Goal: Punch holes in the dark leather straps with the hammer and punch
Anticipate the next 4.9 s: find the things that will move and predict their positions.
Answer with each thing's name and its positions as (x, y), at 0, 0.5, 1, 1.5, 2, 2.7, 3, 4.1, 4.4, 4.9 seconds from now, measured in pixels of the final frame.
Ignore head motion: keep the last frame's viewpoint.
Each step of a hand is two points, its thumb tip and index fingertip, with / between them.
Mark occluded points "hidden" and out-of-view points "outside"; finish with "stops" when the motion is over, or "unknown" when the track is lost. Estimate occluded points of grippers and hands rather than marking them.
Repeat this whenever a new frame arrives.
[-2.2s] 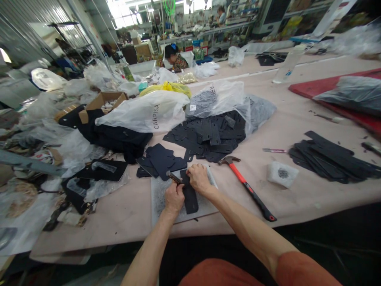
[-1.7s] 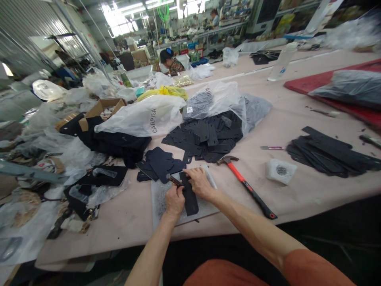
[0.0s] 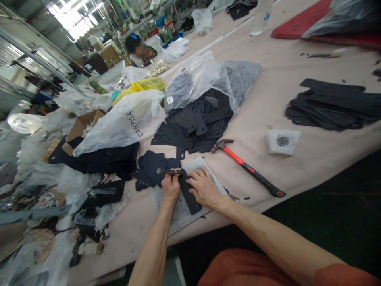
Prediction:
claw hammer with red and black handle: (247, 167) (247, 167) (247, 167) (245, 165) (214, 155) (213, 161) (218, 160) (244, 169) stops
metal hole punch: (170, 172) (171, 171) (176, 169) (177, 169) (178, 168) (179, 170) (179, 170) (164, 182) (163, 188) (166, 182)
dark leather strap: (189, 193) (190, 194) (189, 193) (189, 194) (189, 194) (189, 194) (189, 194) (187, 192) (187, 188) (183, 172)
left hand: (176, 173)/(178, 171) (176, 173)/(179, 170) (178, 173)/(180, 171) (178, 174)/(179, 172) (179, 175)/(180, 172) (178, 175)/(180, 172) (179, 175)/(180, 173) (171, 184)/(174, 182) (170, 189)/(173, 187) (174, 185)/(177, 182)
right hand: (190, 190)/(186, 184) (190, 190)/(186, 184) (191, 191)/(185, 185) (241, 170)/(244, 168) (201, 166)/(211, 170) (198, 171)/(210, 172) (203, 170)/(213, 172) (187, 203)/(183, 189) (188, 209)/(181, 190) (195, 188)/(187, 178)

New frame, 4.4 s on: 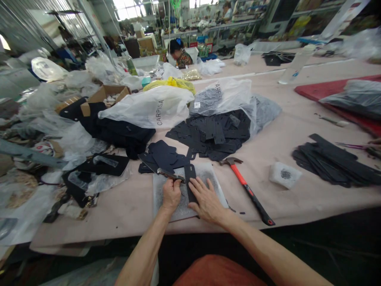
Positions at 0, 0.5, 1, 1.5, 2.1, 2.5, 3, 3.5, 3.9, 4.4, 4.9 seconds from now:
claw hammer with red and black handle: (246, 187) (246, 187) (246, 187) (246, 187) (246, 187) (246, 187) (246, 187) (246, 184) (242, 194) (237, 184) (242, 183)
metal hole punch: (171, 176) (176, 172) (179, 172) (181, 173) (181, 173) (181, 173) (186, 175) (189, 173) (191, 174) (192, 176) (192, 178)
dark leather strap: (192, 184) (191, 169) (188, 168) (189, 167) (189, 167) (189, 168) (189, 167) stops
left hand: (178, 179)/(180, 178) (183, 176)/(185, 175) (187, 177)/(190, 174) (189, 177)/(191, 175) (189, 176)/(191, 174) (189, 177)/(191, 174) (190, 178)/(192, 174) (190, 179)/(192, 176) stops
right hand: (190, 203)/(188, 183) (200, 186)/(196, 175) (194, 184)/(194, 173) (199, 183)/(194, 174) (199, 182)/(195, 174) (199, 182)/(195, 174) (199, 183)/(195, 174) (241, 183)/(242, 177) (235, 186)/(236, 192) (232, 183)/(241, 188) (231, 186)/(237, 189)

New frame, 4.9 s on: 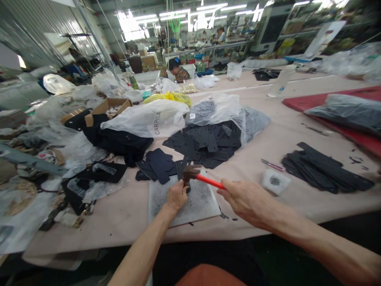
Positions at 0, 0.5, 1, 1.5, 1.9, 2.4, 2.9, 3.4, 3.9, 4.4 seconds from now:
claw hammer with red and black handle: (228, 188) (236, 189) (239, 193) stops
metal hole punch: (186, 185) (185, 181) (178, 177) (171, 177) (172, 181) (164, 189) (171, 192) (170, 191) stops
dark leather strap: (180, 172) (180, 172) (183, 174) (182, 176) (182, 176) (193, 155) hidden hidden hidden hidden
dark leather strap: hidden hidden hidden hidden hidden hidden (158, 163) (161, 169) (165, 168) (192, 196)
left hand: (185, 187)/(186, 186) (185, 187)/(187, 181) (184, 183)/(186, 181) (180, 181)/(181, 180) (180, 186)/(182, 183) (168, 193)/(171, 190) (170, 195)/(174, 193) (170, 194)/(174, 191) stops
right hand: (219, 191)/(224, 194) (230, 188)/(231, 185) (190, 192)/(187, 181) (191, 191)/(186, 181) (189, 177)/(188, 169) (195, 151)/(195, 147) (154, 181)/(164, 171) (165, 171)/(170, 168) (166, 167)/(166, 167) (199, 193)/(192, 194)

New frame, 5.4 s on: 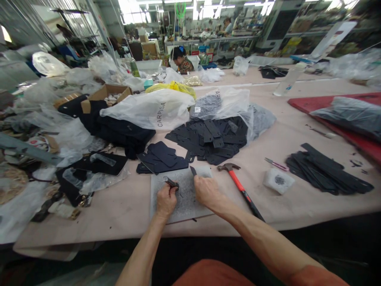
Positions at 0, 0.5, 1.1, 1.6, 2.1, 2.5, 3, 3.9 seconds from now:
metal hole punch: (171, 183) (171, 183) (177, 169) stops
dark leather strap: (195, 175) (192, 194) (189, 193) (188, 192) (188, 192) (188, 192) (188, 193) hidden
left hand: (173, 187)/(176, 183) (174, 187)/(177, 183) (184, 172)/(186, 171) (185, 174)/(187, 173) stops
right hand: (199, 186)/(196, 183) (192, 199)/(190, 183) (190, 200)/(192, 185) (190, 200)/(192, 184) stops

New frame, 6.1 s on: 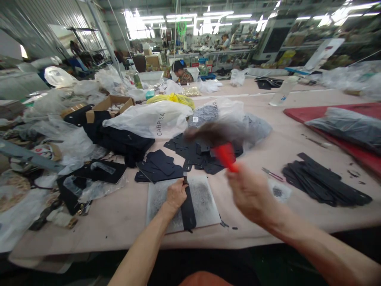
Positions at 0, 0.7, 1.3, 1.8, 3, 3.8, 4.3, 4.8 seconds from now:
claw hammer with red and black handle: (237, 185) (247, 202) (247, 202) (247, 202) (247, 202) (249, 202) (240, 208) (237, 205)
metal hole punch: (185, 180) (184, 179) (171, 182) (174, 188) (180, 191) (187, 190) (189, 190) (189, 191)
dark leather strap: (188, 207) (188, 207) (186, 200) (185, 184) stops
left hand: (184, 185)/(186, 182) (184, 184)/(186, 183) (178, 187)/(180, 186) (181, 193)/(184, 191) (188, 195)/(190, 192) (189, 195)/(191, 192) (188, 196)/(191, 194) (187, 196)/(189, 195)

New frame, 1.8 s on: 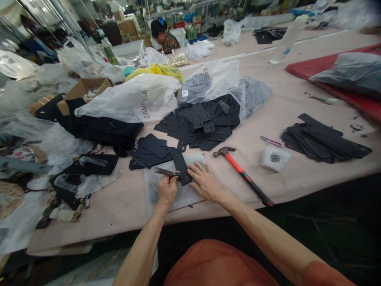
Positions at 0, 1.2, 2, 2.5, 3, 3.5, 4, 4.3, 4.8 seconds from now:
claw hammer with red and black handle: (243, 173) (243, 173) (245, 174) (236, 181) (230, 181) (236, 176) (240, 168) (240, 171) (240, 175)
metal hole punch: (167, 172) (174, 174) (181, 172) (183, 171) (184, 173) (186, 173) (185, 169) (184, 170) (166, 169)
left hand: (175, 176)/(178, 174) (183, 176)/(185, 173) (184, 176)/(186, 173) (184, 177)/(186, 175) (183, 178)/(185, 176) (184, 178)/(186, 176) (184, 177)/(186, 176) (183, 178)/(186, 176) (175, 171)/(178, 169)
right hand: (192, 184)/(187, 171) (192, 181)/(188, 170) (240, 172)/(241, 167) (229, 175)/(230, 179) (228, 175)/(234, 182) (226, 172)/(235, 179) (229, 172)/(236, 178) (233, 169)/(234, 169) (189, 180)/(184, 170)

